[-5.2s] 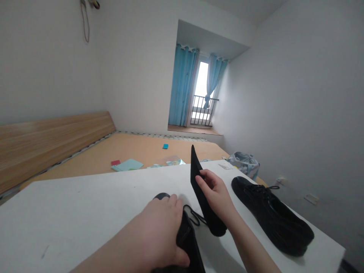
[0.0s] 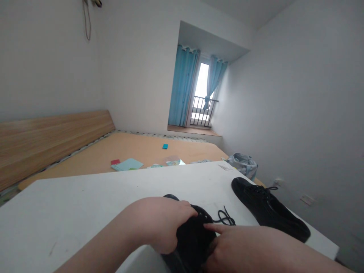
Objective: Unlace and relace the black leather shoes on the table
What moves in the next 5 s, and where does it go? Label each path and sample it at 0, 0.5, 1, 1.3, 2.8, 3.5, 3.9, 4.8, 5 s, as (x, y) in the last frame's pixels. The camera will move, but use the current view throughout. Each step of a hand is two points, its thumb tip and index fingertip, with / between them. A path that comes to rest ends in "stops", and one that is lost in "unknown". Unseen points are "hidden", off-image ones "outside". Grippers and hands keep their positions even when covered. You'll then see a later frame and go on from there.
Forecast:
black leather shoe: hidden (191, 241) (192, 243) (193, 241) (188, 237) (203, 239) (213, 240) (210, 234) (210, 234)
black shoelace: (225, 218) (225, 218) (225, 218) (225, 218) (225, 218) (217, 222) (199, 183) (187, 153) (178, 154)

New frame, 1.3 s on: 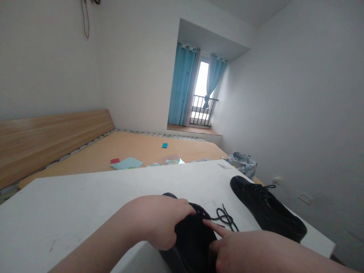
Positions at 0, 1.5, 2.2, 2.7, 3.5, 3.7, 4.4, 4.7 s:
black leather shoe: (190, 238) (185, 234) (199, 236) (209, 237) (207, 231) (207, 231) (212, 233) (211, 233)
black shoelace: (225, 218) (225, 218) (215, 219) (196, 181) (186, 152) (177, 153) (215, 203) (207, 204)

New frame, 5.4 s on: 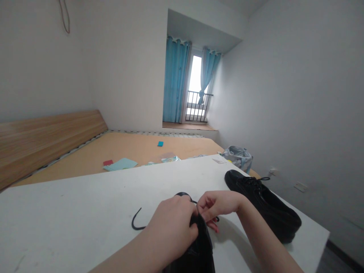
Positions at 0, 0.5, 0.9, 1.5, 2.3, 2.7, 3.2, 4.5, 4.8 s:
black leather shoe: (196, 239) (186, 238) (186, 238) (186, 238) (186, 238) (184, 235) stops
black shoelace: (193, 202) (196, 206) (198, 168) (175, 177) (170, 199) (168, 203) (168, 203) (168, 211) (166, 211)
left hand: (193, 223)/(196, 226) (192, 197)/(192, 204) (189, 173)/(204, 162) (178, 166)/(193, 144) (171, 190)/(173, 198) (159, 206)/(159, 217) (157, 221)/(158, 227) (163, 217)/(159, 225) (160, 216)/(162, 224)
right hand: (202, 221)/(208, 224) (201, 206)/(195, 209) (201, 181)/(203, 195) (171, 236)/(164, 232) (174, 200)/(176, 205) (174, 214)/(174, 220) (182, 219)/(184, 232) (182, 209)/(176, 210) (185, 218)/(173, 212)

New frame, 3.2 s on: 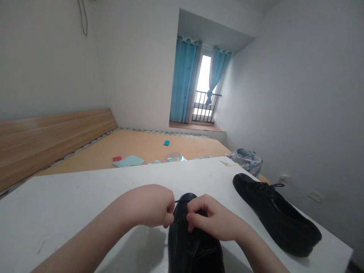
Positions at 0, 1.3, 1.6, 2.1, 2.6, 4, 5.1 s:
black shoelace: (176, 202) (176, 212) (174, 211) (175, 219) (178, 220) (204, 208) (203, 206)
left hand: (165, 220)/(165, 227) (170, 217)/(167, 225) (168, 215)/(170, 224) (169, 216)/(172, 226) (171, 224)/(173, 226) (194, 188)/(190, 198) (195, 181)/(197, 185)
right hand: (190, 220)/(192, 235) (190, 210)/(184, 211) (193, 220)/(180, 213) (193, 226)/(181, 224) (191, 226)/(180, 222) (193, 184)/(194, 186) (195, 183)/(203, 182)

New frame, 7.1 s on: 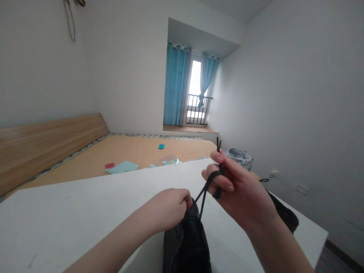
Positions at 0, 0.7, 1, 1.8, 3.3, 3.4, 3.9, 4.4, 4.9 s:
black shoelace: (205, 191) (194, 210) (194, 218) (206, 229) (204, 227) (204, 227) (205, 214) (189, 208) (184, 209)
left hand: (186, 202)/(190, 210) (170, 153)/(171, 151) (182, 189)/(183, 184) (197, 234)/(201, 230) (198, 232)/(201, 232) (198, 229)/(200, 234) (197, 196)/(197, 206) (184, 178)/(194, 176) (175, 191)/(171, 205)
right hand: (219, 148)/(221, 162) (224, 157)/(222, 163) (211, 207)/(212, 215) (209, 231)/(214, 243) (206, 230)/(208, 242) (205, 230)/(207, 241) (207, 201)/(206, 222) (185, 186)/(182, 200) (177, 198)/(180, 206)

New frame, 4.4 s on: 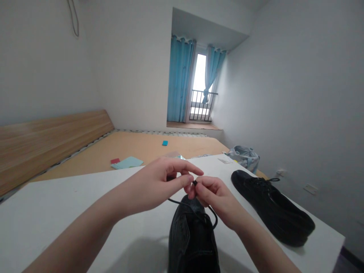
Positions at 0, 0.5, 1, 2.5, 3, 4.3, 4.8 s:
black shoelace: (199, 209) (193, 209) (179, 220) (193, 215) (193, 212) (209, 218) (220, 234)
left hand: (193, 177)/(204, 175) (183, 190)/(178, 204) (170, 219)/(170, 228) (197, 185)/(190, 202) (197, 175)/(198, 178) (199, 211)/(198, 215) (199, 205)/(206, 214)
right hand: (194, 185)/(191, 200) (184, 197)/(187, 205) (183, 221)/(184, 222) (193, 182)/(199, 190) (196, 178)/(197, 188) (219, 218)/(224, 235) (231, 226)/(233, 254)

